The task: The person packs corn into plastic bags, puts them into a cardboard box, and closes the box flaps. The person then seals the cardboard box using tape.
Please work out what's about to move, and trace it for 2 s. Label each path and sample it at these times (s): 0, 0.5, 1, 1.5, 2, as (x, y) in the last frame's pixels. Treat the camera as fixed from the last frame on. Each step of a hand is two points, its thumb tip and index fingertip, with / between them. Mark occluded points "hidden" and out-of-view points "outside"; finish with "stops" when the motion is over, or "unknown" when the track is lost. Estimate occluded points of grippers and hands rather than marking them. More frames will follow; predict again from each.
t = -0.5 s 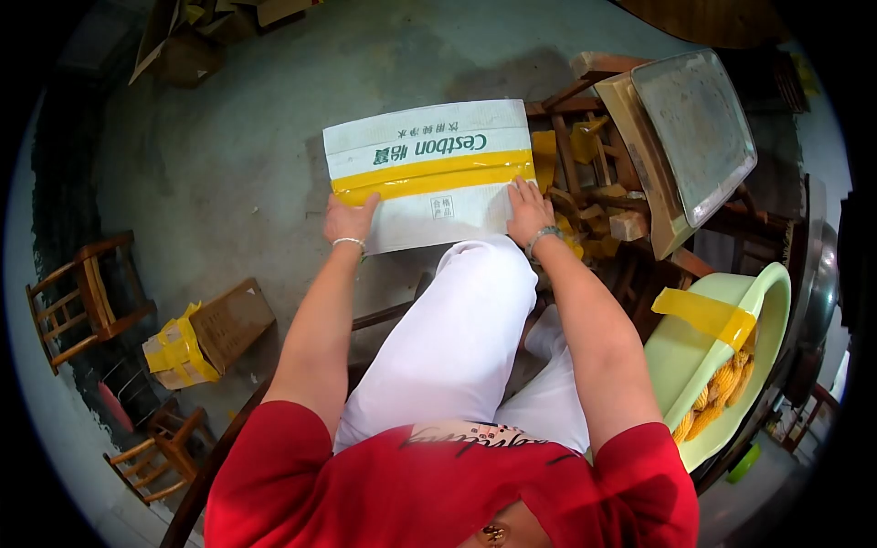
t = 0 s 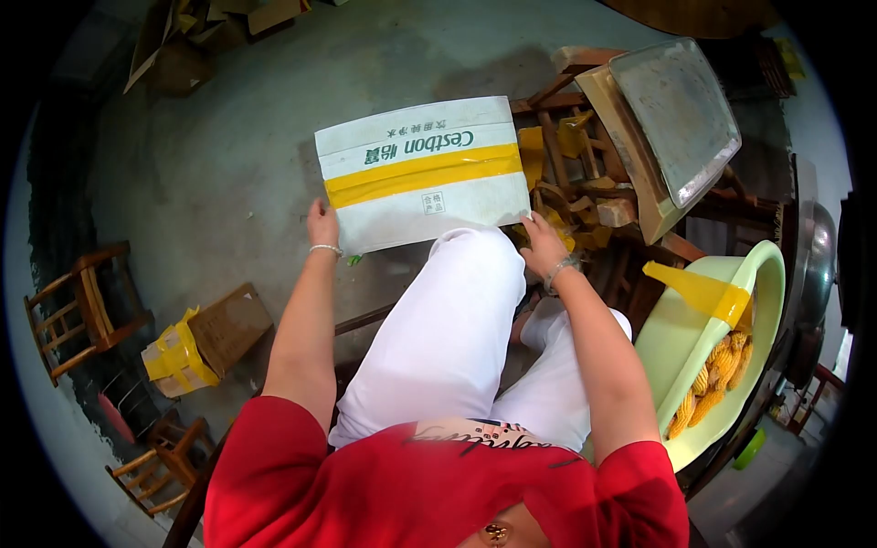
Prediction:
white cardboard box with yellow tape: (423, 173) (424, 173) (437, 165) stops
left hand: (333, 204)/(323, 196) (332, 196)/(324, 187) (493, 201)/(503, 171) (530, 184)/(526, 163) (551, 206)/(544, 188)
right hand: (524, 249)/(523, 216) (533, 266)/(532, 233) (546, 263)/(547, 235) (560, 270)/(563, 240) (565, 270)/(568, 240)

